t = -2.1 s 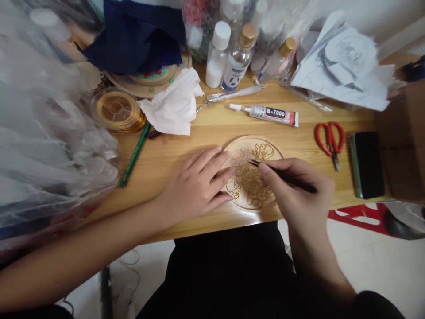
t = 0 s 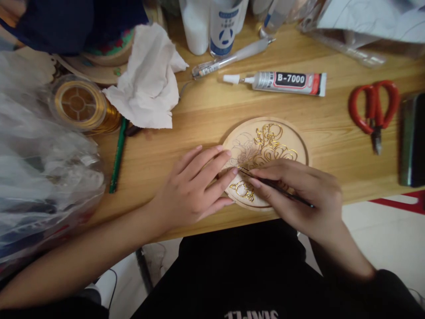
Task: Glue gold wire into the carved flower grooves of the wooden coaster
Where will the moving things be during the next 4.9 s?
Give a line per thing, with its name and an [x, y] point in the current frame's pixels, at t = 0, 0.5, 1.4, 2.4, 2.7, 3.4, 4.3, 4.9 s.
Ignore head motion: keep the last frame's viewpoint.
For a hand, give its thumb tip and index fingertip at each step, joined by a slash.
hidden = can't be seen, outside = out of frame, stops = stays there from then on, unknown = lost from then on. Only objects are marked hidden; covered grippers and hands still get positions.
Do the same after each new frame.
black tweezers: [276, 186] [277, 185] [272, 191] [288, 192] [297, 190] [334, 172] [304, 203] [304, 209]
round wooden coaster with gold wire flower pattern: [264, 164] [264, 164] [264, 164] [264, 164] [264, 164] [279, 166] [278, 160] [278, 160]
left hand: [228, 197]/[234, 171] [231, 196]/[235, 171] [231, 195]/[233, 170] [228, 194]/[235, 172] [227, 194]/[236, 172] [246, 214]/[251, 188] [259, 215]/[258, 184] [257, 211]/[256, 183]
right hand: [255, 186]/[248, 178] [254, 183]/[248, 178] [252, 183]/[251, 185] [264, 186]/[265, 181] [269, 180]/[274, 176] [296, 176]/[299, 173] [276, 192]/[281, 191] [274, 195]/[280, 193]

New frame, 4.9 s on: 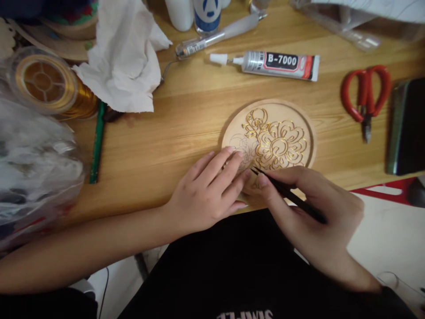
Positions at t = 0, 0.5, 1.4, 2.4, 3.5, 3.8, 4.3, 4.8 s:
black tweezers: [290, 195] [288, 191] [292, 184] [311, 178] [301, 183] [298, 181] [298, 179] [303, 177]
left hand: [246, 200]/[245, 172] [246, 203]/[244, 172] [245, 201]/[246, 172] [247, 210]/[253, 176] [244, 205]/[246, 172] [244, 202]/[245, 172] stops
right hand: [261, 183]/[267, 180] [262, 182]/[263, 179] [268, 182]/[267, 178] [276, 177]/[281, 169] [269, 178]/[271, 174] [271, 180]/[270, 175] [275, 179]/[268, 178] [270, 176]/[274, 171]

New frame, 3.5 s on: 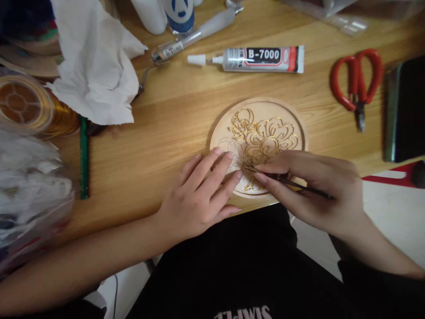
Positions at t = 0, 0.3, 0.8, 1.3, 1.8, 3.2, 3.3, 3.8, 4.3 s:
black tweezers: [291, 183] [288, 181] [287, 179] [293, 176] [289, 174] [307, 174] [315, 175] [283, 197] [282, 194]
right hand: [259, 180]/[260, 176] [262, 182]/[259, 177] [265, 180]/[257, 180] [260, 177]/[264, 172] [264, 175]/[260, 173] [272, 172]/[270, 163] [284, 172]/[275, 156] [265, 203]/[252, 181] [266, 200]/[251, 183]

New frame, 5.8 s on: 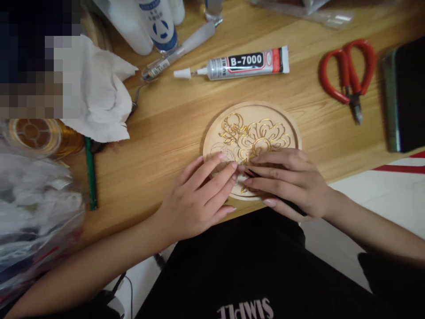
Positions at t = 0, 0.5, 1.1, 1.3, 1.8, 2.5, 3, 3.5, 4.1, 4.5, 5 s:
black tweezers: [276, 194] [272, 195] [262, 201] [262, 202] [263, 200] [272, 199] [300, 189] [292, 188] [277, 178] [278, 174] [280, 171]
left hand: [236, 205]/[235, 177] [236, 205]/[234, 178] [232, 202]/[232, 179] [233, 204]/[234, 178] [231, 204]/[227, 174] [238, 207]/[234, 176] [238, 209]/[235, 175] [235, 203]/[234, 176] [232, 199]/[233, 175] [233, 198]/[233, 176] [231, 198]/[233, 179]
right hand: [263, 198]/[245, 182] [259, 201]/[243, 185] [251, 205]/[240, 185] [249, 204]/[239, 185] [247, 201]/[240, 185] [254, 201]/[241, 182] [273, 185]/[266, 173] [262, 186]/[258, 175] [253, 180]/[243, 172] [256, 177]/[239, 174] [256, 177]/[240, 174]

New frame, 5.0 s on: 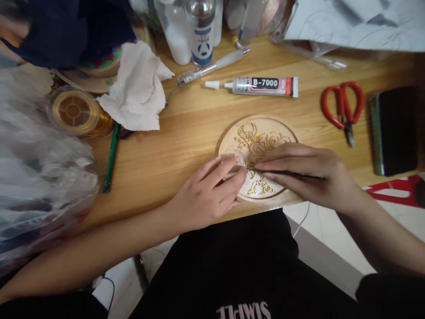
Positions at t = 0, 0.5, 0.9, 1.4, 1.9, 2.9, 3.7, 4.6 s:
black tweezers: [289, 173] [294, 168] [304, 165] [317, 167] [287, 189] [288, 188] [290, 183] [289, 183]
right hand: [267, 178]/[254, 173] [269, 172]/[258, 167] [277, 167]/[269, 159] [295, 161]/[295, 148] [266, 189]/[262, 181] [266, 189]/[261, 180] [267, 183]/[262, 175] [266, 181]/[263, 177]

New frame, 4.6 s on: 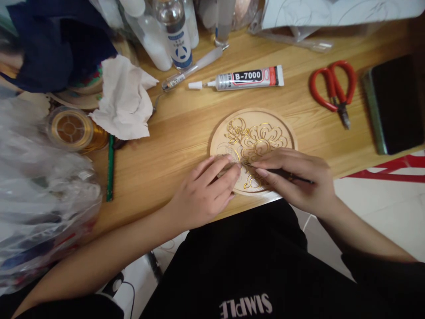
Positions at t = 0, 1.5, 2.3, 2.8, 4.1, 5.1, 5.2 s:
black tweezers: [280, 173] [275, 180] [272, 190] [270, 188] [278, 178] [273, 184] [272, 183]
right hand: [259, 173]/[253, 170] [257, 178]/[254, 174] [255, 182]/[252, 181] [255, 181]/[251, 181] [257, 176]/[252, 172] [255, 181]/[247, 181] [254, 181]/[248, 179]

